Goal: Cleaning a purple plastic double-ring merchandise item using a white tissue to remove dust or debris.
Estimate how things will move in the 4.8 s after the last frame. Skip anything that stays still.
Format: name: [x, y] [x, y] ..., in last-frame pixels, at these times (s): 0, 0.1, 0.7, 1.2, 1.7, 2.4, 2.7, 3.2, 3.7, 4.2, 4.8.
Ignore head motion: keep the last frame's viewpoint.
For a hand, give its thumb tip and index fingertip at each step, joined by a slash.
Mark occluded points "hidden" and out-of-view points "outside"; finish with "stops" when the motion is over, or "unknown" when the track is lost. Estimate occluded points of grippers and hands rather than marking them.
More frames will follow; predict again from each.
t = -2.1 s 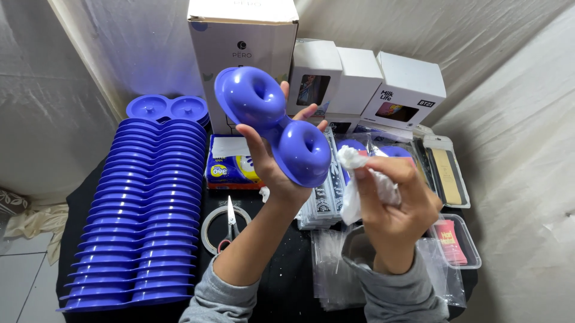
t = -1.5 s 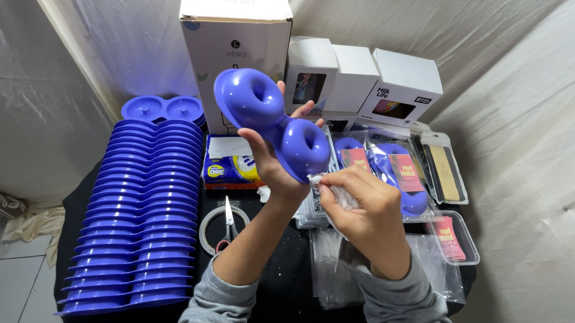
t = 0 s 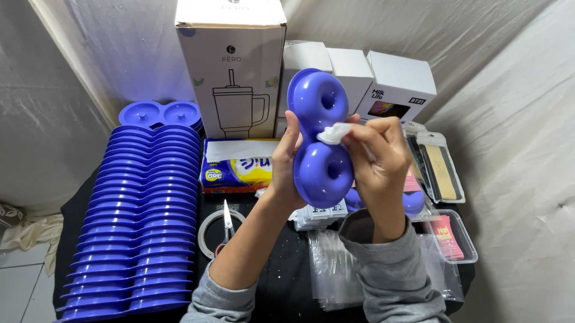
purple double-ring plastic mold: [319, 138] [324, 142] [322, 146] [315, 149] [315, 159] [318, 167] [320, 170] [330, 188] [325, 188] [328, 197] [316, 178]
crumpled white tissue: [335, 134] [362, 133] [346, 144] [317, 143] [328, 155] [311, 164] [311, 163] [335, 158] [345, 158] [363, 124] [366, 152]
left hand: [287, 116]/[344, 114] [291, 120]/[349, 125] [293, 116]/[354, 123] [289, 112]/[333, 106] [278, 101]/[315, 93] [294, 111]/[328, 98] [296, 114]/[328, 102] [338, 136]/[360, 124] [319, 121]/[356, 122] [344, 128]/[368, 122] [298, 114]/[337, 102]
right hand: [347, 134]/[346, 127] [366, 129]/[370, 121] [364, 143]/[355, 150] [328, 154]/[312, 154] [346, 157]/[329, 161] [331, 170]/[314, 168] [326, 156]/[315, 168] [338, 150]/[329, 158] [334, 172]/[327, 183] [353, 142]/[348, 144] [360, 144]/[351, 137]

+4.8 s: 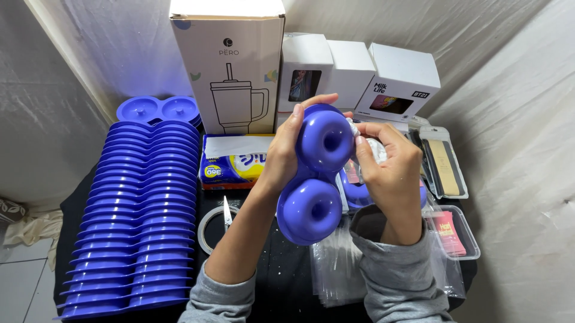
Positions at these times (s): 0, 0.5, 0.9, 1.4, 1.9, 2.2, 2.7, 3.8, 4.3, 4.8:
purple double-ring plastic mold: [316, 174] [303, 159] [302, 161] [310, 174] [299, 169] [302, 169] [300, 169] [298, 158] [311, 174] [309, 170]
crumpled white tissue: [368, 146] [397, 124] [324, 138] [324, 119] [324, 152] [435, 130] [304, 139] [361, 130] [335, 122] [330, 118]
left hand: [297, 108]/[339, 94] [266, 96]/[305, 77] [266, 98]/[302, 79] [294, 103]/[336, 94] [271, 102]/[318, 85] [272, 94]/[321, 86] [271, 96]/[316, 85] [258, 95]/[300, 71] [292, 107]/[325, 94] [287, 106]/[319, 91]
right hand: [362, 138]/[353, 131] [395, 133]/[381, 130] [323, 158]/[307, 154] [321, 155]/[335, 116] [334, 163]/[321, 169] [413, 133]/[441, 110] [316, 181]/[297, 155] [361, 150]/[357, 158] [340, 145]/[337, 146] [334, 147]/[325, 139]

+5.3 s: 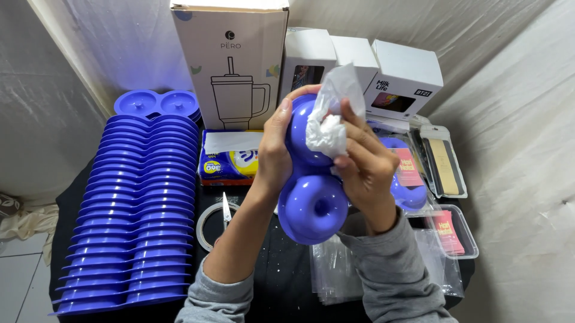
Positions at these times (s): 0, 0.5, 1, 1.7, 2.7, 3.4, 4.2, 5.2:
purple double-ring plastic mold: [313, 170] [309, 172] [311, 176] [307, 164] [308, 170] [318, 188] [319, 184] [292, 158]
crumpled white tissue: [331, 120] [318, 154] [331, 113] [318, 147] [335, 117] [350, 112] [355, 106] [330, 133]
left hand: [285, 103]/[322, 89] [285, 102]/[324, 89] [300, 105]/[330, 96] [282, 97]/[321, 84] [301, 102]/[339, 87] [334, 123]/[353, 157] [334, 115]/[330, 131] [264, 92]/[299, 75]
right hand: [346, 158]/[335, 148] [337, 174]/[332, 182] [325, 168]/[319, 115] [324, 166]/[317, 157] [324, 155]/[323, 114] [367, 123]/[344, 126] [376, 111]/[356, 130] [338, 136]/[339, 144]

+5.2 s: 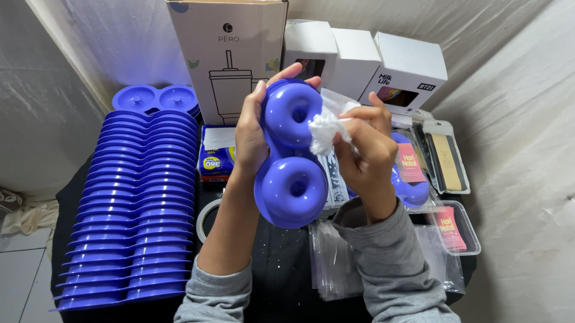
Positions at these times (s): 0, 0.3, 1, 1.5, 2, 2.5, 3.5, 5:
purple double-ring plastic mold: [291, 153] [289, 148] [260, 129] [266, 125] [264, 131] [261, 133] [260, 135] [268, 133]
crumpled white tissue: [329, 127] [360, 118] [360, 139] [273, 170] [378, 125] [291, 167] [291, 151] [352, 135]
left hand: [262, 86]/[297, 68] [245, 83]/[279, 60] [184, 102]/[192, 72] [211, 92]/[226, 68] [195, 92]/[206, 64] [196, 91]/[208, 64] [193, 95]/[204, 70] [205, 88]/[219, 67]
right hand: [337, 131]/[339, 139] [366, 132]/[358, 142] [363, 147]/[374, 178] [278, 200]/[279, 188] [392, 134]/[365, 132] [275, 187]/[290, 177] [284, 191]/[292, 158] [354, 124]/[339, 125]

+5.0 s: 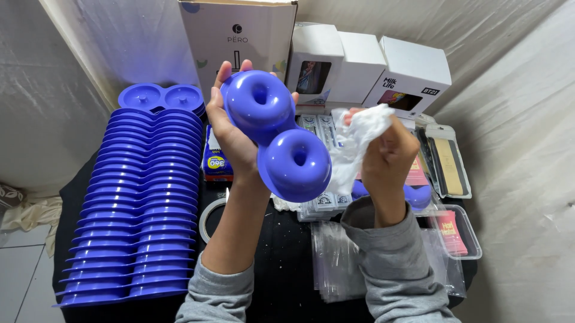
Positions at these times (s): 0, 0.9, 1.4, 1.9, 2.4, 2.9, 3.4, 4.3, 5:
crumpled white tissue: [359, 139] [327, 182] [302, 168] [293, 185] [347, 152] [293, 171] [312, 163] [296, 138] [290, 158]
left hand: [215, 90]/[229, 69] [202, 88]/[215, 66] [226, 85]/[243, 63] [216, 89]/[230, 66] [218, 83]/[234, 62] [226, 84]/[242, 60] [227, 85]/[242, 60] [210, 93]/[225, 65] [238, 90]/[255, 62]
right hand: [363, 128]/[347, 129] [337, 180]/[340, 181] [321, 158]/[306, 163] [309, 184]/[296, 166] [359, 135]/[359, 147] [309, 172]/[292, 165] [335, 179]/[323, 158] [320, 162]/[301, 131] [294, 179]/[285, 164]

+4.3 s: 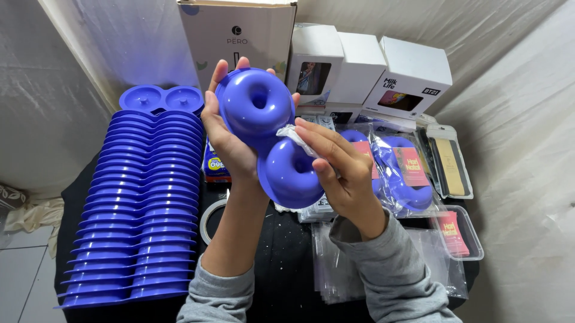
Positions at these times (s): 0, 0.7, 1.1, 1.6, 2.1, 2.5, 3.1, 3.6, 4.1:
purple double-ring plastic mold: [273, 138] [283, 137] [271, 132] [243, 123] [257, 133] [263, 138] [285, 146] [286, 148] [306, 158]
crumpled white tissue: [296, 138] [290, 158] [309, 130] [315, 212] [290, 156] [276, 148] [313, 199] [314, 179] [346, 191]
left hand: [210, 94]/[225, 66] [238, 91]/[255, 63] [207, 97]/[219, 69] [168, 105]/[172, 79] [194, 104]/[200, 76] [199, 109]/[208, 85] [228, 98]/[243, 77] [235, 98]/[253, 76] [251, 106]/[272, 78]
right hand: [320, 162]/[301, 131] [294, 179]/[285, 164] [312, 145]/[303, 128] [302, 180]/[296, 176] [282, 119]/[273, 113] [259, 184]/[273, 151] [298, 228]/[303, 216] [307, 178]/[303, 165] [345, 171]/[342, 172]

